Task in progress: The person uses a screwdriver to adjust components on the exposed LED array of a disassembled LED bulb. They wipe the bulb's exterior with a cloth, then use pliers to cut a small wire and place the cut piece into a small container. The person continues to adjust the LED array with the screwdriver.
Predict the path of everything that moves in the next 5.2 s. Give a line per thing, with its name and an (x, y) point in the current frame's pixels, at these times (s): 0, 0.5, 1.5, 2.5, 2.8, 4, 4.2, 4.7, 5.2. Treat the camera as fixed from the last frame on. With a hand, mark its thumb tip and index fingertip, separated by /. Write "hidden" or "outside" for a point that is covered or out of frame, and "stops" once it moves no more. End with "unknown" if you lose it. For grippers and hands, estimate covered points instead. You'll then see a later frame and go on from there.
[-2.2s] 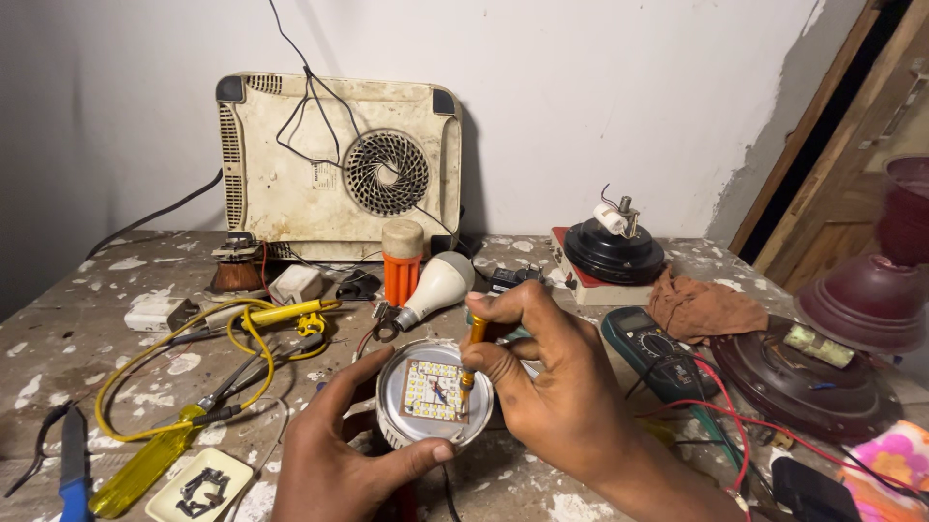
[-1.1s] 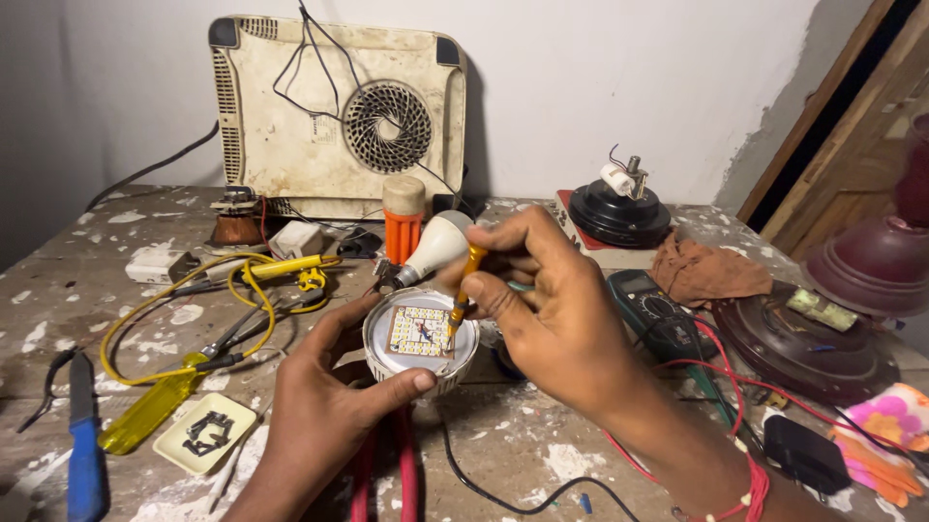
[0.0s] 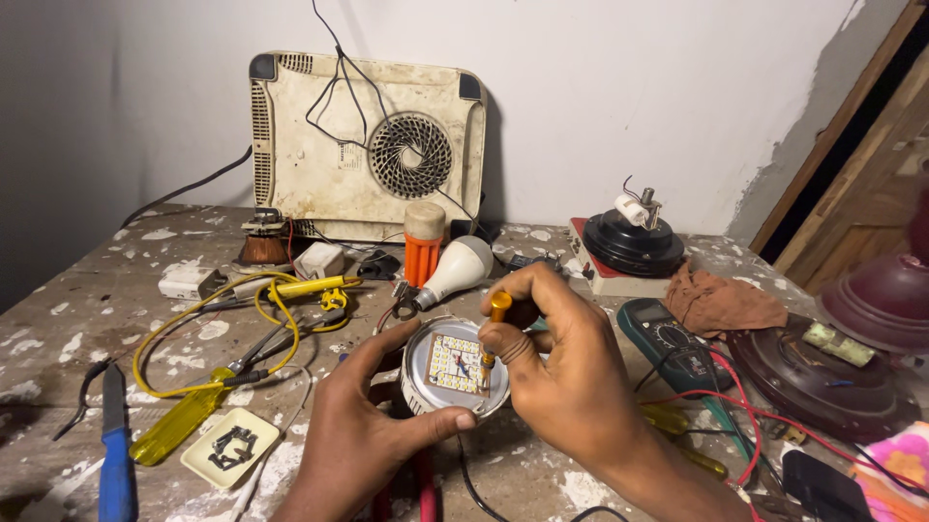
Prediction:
opened white LED bulb with exposed LED array: (454, 368) (450, 366) (398, 330) (361, 315) (398, 323) (349, 300) (370, 307) (463, 372) (470, 387)
small amber screwdriver: (492, 335) (492, 297) hidden hidden hidden hidden hidden (556, 298) (520, 301)
left hand: (467, 424)/(416, 321) (465, 420)/(413, 318) (410, 368)/(350, 295) (379, 333)/(313, 302) (418, 363)/(349, 294) (376, 330)/(292, 284) (392, 345)/(310, 292) (473, 434)/(418, 317) (482, 454)/(431, 336)
right hand: (480, 325)/(495, 309) (473, 330)/(504, 330) (524, 342)/(524, 333) (479, 352)/(478, 339) (481, 347)/(477, 340) (405, 340)/(428, 325) (429, 339)/(445, 317) (567, 276)/(563, 275) (536, 277)/(521, 276)

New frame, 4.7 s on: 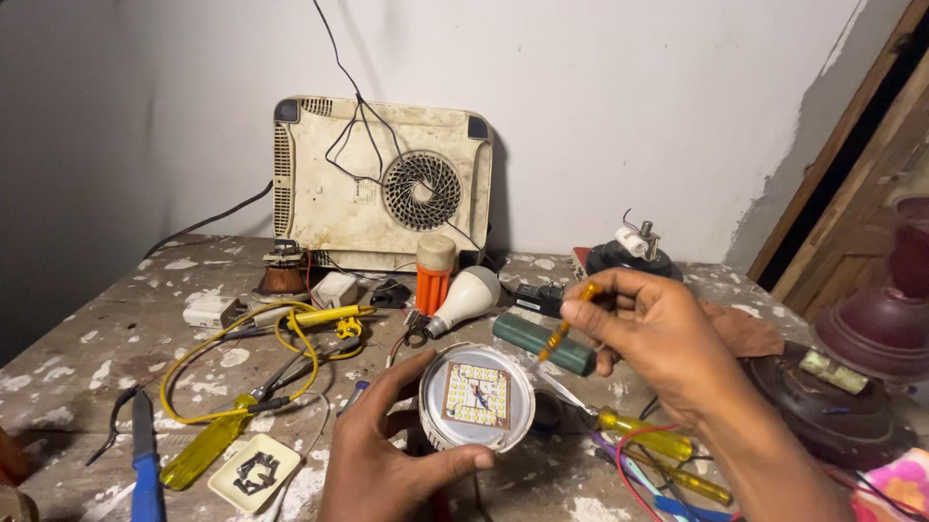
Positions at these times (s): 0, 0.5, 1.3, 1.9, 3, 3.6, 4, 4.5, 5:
opened white LED bulb with exposed LED array: (476, 399) (483, 415) stops
small amber screwdriver: (563, 328) (529, 331) (507, 353) (498, 356) (487, 377) (491, 374) (493, 369) (493, 367) (529, 332)
left hand: (486, 460)/(432, 345) (496, 479)/(445, 364) (496, 471)/(444, 356) (495, 471)/(445, 357) (499, 478)/(447, 365) (500, 480)/(448, 367) (499, 476)/(447, 365) stops
right hand: (573, 307)/(569, 306) (545, 309)/(530, 307) (521, 337)/(517, 317) (513, 344)/(506, 324) (495, 377)/(490, 325) (494, 373)/(484, 322) (491, 359)/(485, 313) (484, 359)/(480, 308) (539, 322)/(527, 273)

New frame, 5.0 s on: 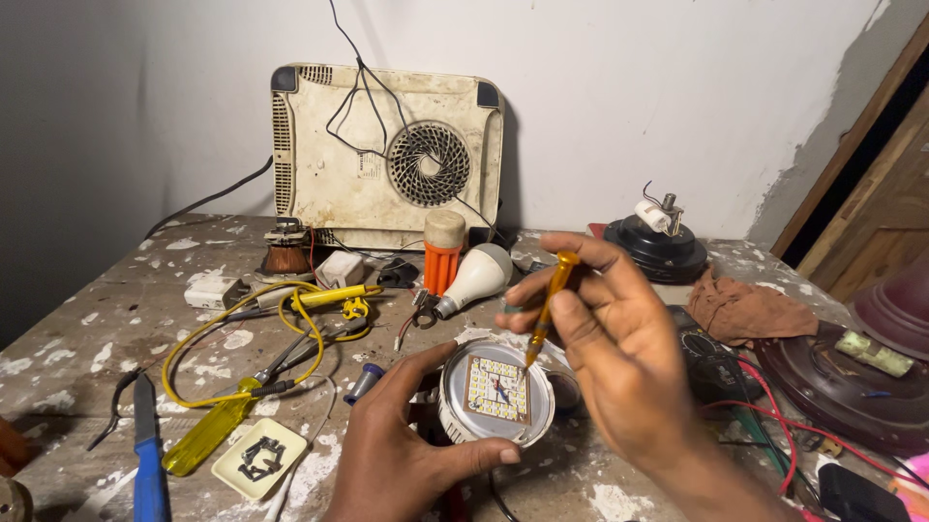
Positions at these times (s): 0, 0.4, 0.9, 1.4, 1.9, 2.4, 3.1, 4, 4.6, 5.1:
opened white LED bulb with exposed LED array: (496, 394) (477, 396) (476, 398) (509, 403) (552, 464) (521, 456) stops
small amber screwdriver: (547, 312) (526, 376) (525, 368) (560, 321) (561, 323) (468, 362) (332, 387) (320, 393) (333, 391) (361, 409)
left hand: (513, 457)/(453, 341) (512, 457)/(450, 346) (515, 458)/(453, 346) (520, 474)/(469, 352) outside/(544, 413) (308, 404)/(282, 372) (236, 478)/(224, 451) (217, 501)/(215, 477) (213, 486)/(203, 465) (314, 393)/(300, 396)
right hand: (559, 301)/(545, 249) (479, 408)/(483, 399) (484, 394)/(488, 389) (521, 335)/(518, 339) (527, 347)/(522, 342) (440, 385)/(443, 376) (321, 417)/(319, 414) (319, 414)/(310, 399) (346, 401)/(338, 390) (395, 421)/(344, 413)

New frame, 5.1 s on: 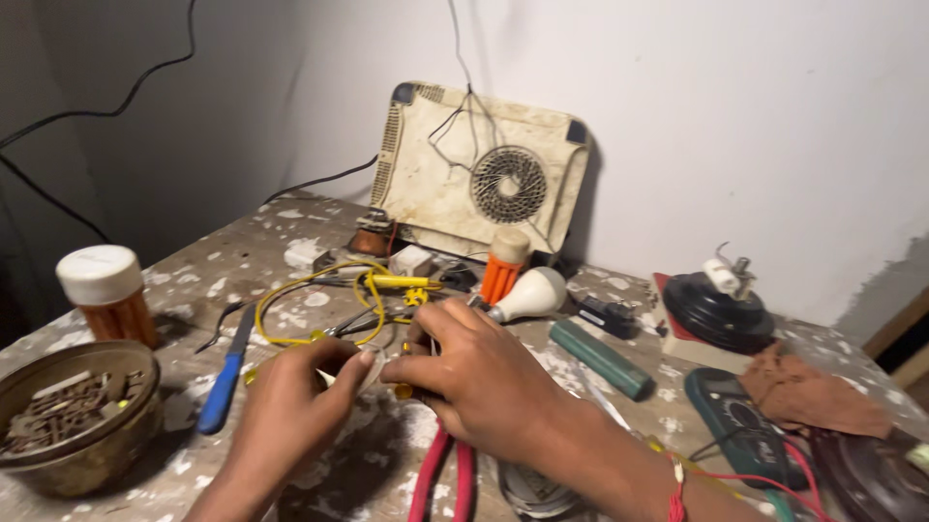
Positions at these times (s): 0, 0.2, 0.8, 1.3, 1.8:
opened white LED bulb with exposed LED array: (539, 487) (539, 487) (539, 487) (530, 462) (533, 469)
small amber screwdriver: (404, 376) (431, 376) (460, 362) (471, 415) (458, 371)
left hand: (367, 357)/(355, 358) (415, 336)/(420, 382) (472, 362)/(451, 378) (496, 400)/(474, 418) (477, 353)/(455, 364)
right hand: (429, 395)/(390, 374) (457, 402)/(419, 369) (608, 392)/(613, 380) (575, 435)/(556, 421) (571, 387)/(566, 375)

